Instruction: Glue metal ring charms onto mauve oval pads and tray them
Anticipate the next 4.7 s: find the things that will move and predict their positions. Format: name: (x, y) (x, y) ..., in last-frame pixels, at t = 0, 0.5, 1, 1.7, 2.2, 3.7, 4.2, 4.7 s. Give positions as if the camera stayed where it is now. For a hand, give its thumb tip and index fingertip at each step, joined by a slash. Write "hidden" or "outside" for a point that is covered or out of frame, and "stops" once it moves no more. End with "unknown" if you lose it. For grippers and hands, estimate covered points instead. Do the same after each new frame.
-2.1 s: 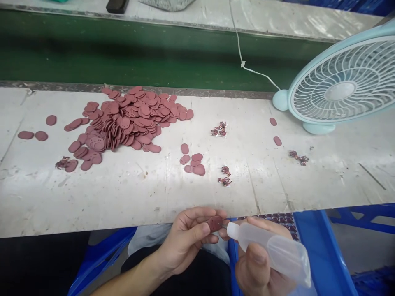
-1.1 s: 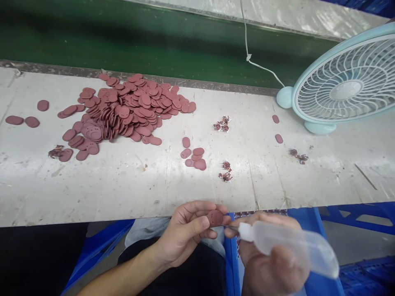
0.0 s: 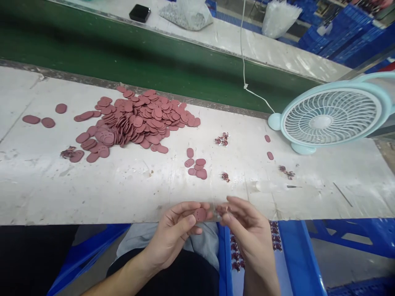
clear glue squeeze bottle: (270, 187) (270, 187) (270, 187) (270, 187) (270, 187) (270, 187) (270, 187) (282, 207)
mauve oval pad: (200, 215) (209, 230) (210, 233) (214, 228) (265, 237) (256, 267) hidden hidden
metal ring charm: (222, 210) (212, 226) (212, 228) (218, 225) (268, 236) (257, 266) hidden hidden
mauve oval pad: (201, 173) (201, 173) (201, 173) (201, 173) (202, 173) hidden (205, 216) (209, 219)
left hand: (195, 215)/(199, 207) (203, 235)/(207, 222) (204, 233)/(201, 235) (208, 229)/(207, 232) (200, 183)/(208, 176) unknown
right hand: (224, 212)/(226, 198) (214, 232)/(214, 218) (214, 230)/(212, 221) (220, 229)/(220, 219) (273, 242)/(272, 233) (254, 263)/(256, 260) (289, 229)/(264, 216) (293, 206)/(272, 196)

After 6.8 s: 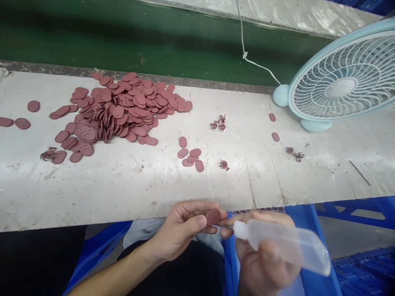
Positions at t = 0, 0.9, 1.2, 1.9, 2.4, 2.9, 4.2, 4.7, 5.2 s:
mauve oval pad: (213, 216) (195, 205) (192, 207) (200, 219) (201, 216) (210, 216) (275, 256) (267, 251) hidden
metal ring charm: (224, 165) (227, 166) (218, 203) (207, 216) (206, 210) (213, 210) (272, 252) (266, 249) hidden
left hand: (208, 218)/(217, 208) (191, 205)/(199, 196) (190, 206)/(196, 194) (196, 224)/(198, 204) (197, 217)/(196, 223) (206, 217)/(204, 223) unknown

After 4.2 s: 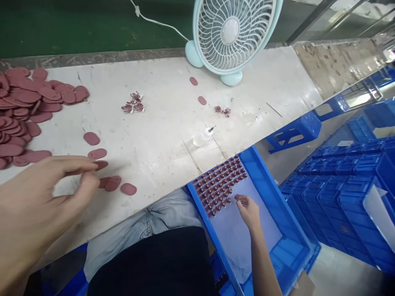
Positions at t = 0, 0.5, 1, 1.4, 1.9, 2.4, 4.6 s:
clear glue squeeze bottle: (201, 138) (201, 138) (201, 138) (201, 138) (201, 138) (201, 138) (154, 221)
mauve oval pad: hidden hidden hidden (20, 240) outside (64, 224) (87, 234)
right hand: (237, 197)/(238, 197) (231, 198)/(234, 196) (237, 191)/(238, 189) (130, 154)/(125, 145) (128, 157)/(127, 130) (212, 141)/(192, 135) (146, 226)/(140, 199)

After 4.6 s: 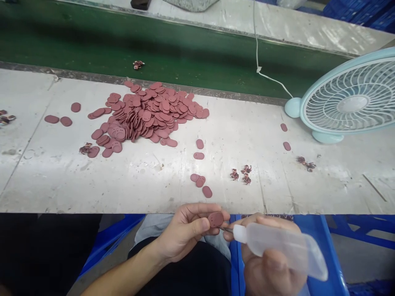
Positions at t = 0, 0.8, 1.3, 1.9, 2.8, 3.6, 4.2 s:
clear glue squeeze bottle: (281, 245) (295, 184) stops
mauve oval pad: (215, 219) (180, 183) (180, 185) (180, 186) (200, 207) (225, 228) (222, 227)
metal ring charm: (246, 179) (246, 179) (246, 179) (246, 179) (249, 204) (227, 225) (225, 224)
small bunch of ring charms: (138, 64) (138, 64) (183, 91) (232, 120) (254, 150) stops
left hand: (211, 220)/(219, 208) (174, 181)/(185, 176) unknown
right hand: (272, 244)/(251, 215) (236, 148)/(227, 156) (150, 69)/(151, 63) (223, 118)/(227, 119) (249, 207)/(240, 201) (228, 234)/(224, 230) (226, 231)/(223, 230)

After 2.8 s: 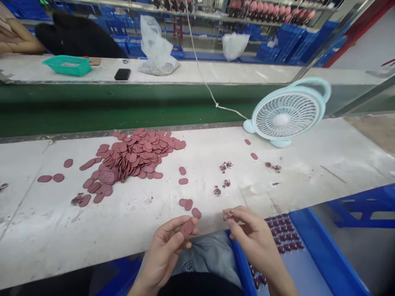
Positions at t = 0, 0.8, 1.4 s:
mauve oval pad: (186, 229) (211, 243) (209, 243)
metal ring charm: (228, 215) (215, 236) (210, 235)
left hand: (185, 230)/(188, 218) (208, 250)/(205, 244) (205, 249)/(204, 253)
right hand: (228, 217)/(222, 214) (214, 249)/(210, 245) (211, 246)/(210, 245)

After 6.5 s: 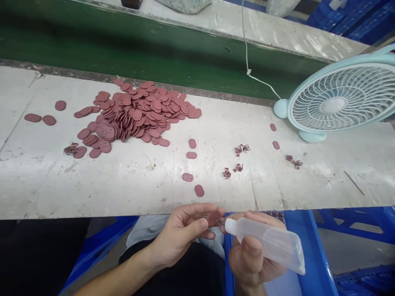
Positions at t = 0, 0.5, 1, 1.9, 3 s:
clear glue squeeze bottle: hidden (265, 244) (264, 242) (277, 180) (277, 180)
metal ring charm: (226, 173) (226, 173) (226, 173) (228, 171) (210, 215)
mauve oval pad: (214, 218) (210, 217) (208, 217) (199, 210) (207, 217)
left hand: (211, 220)/(217, 208) (207, 219)/(214, 206) (204, 218)/(211, 206) (195, 208)/(202, 199) (203, 221)/(200, 222)

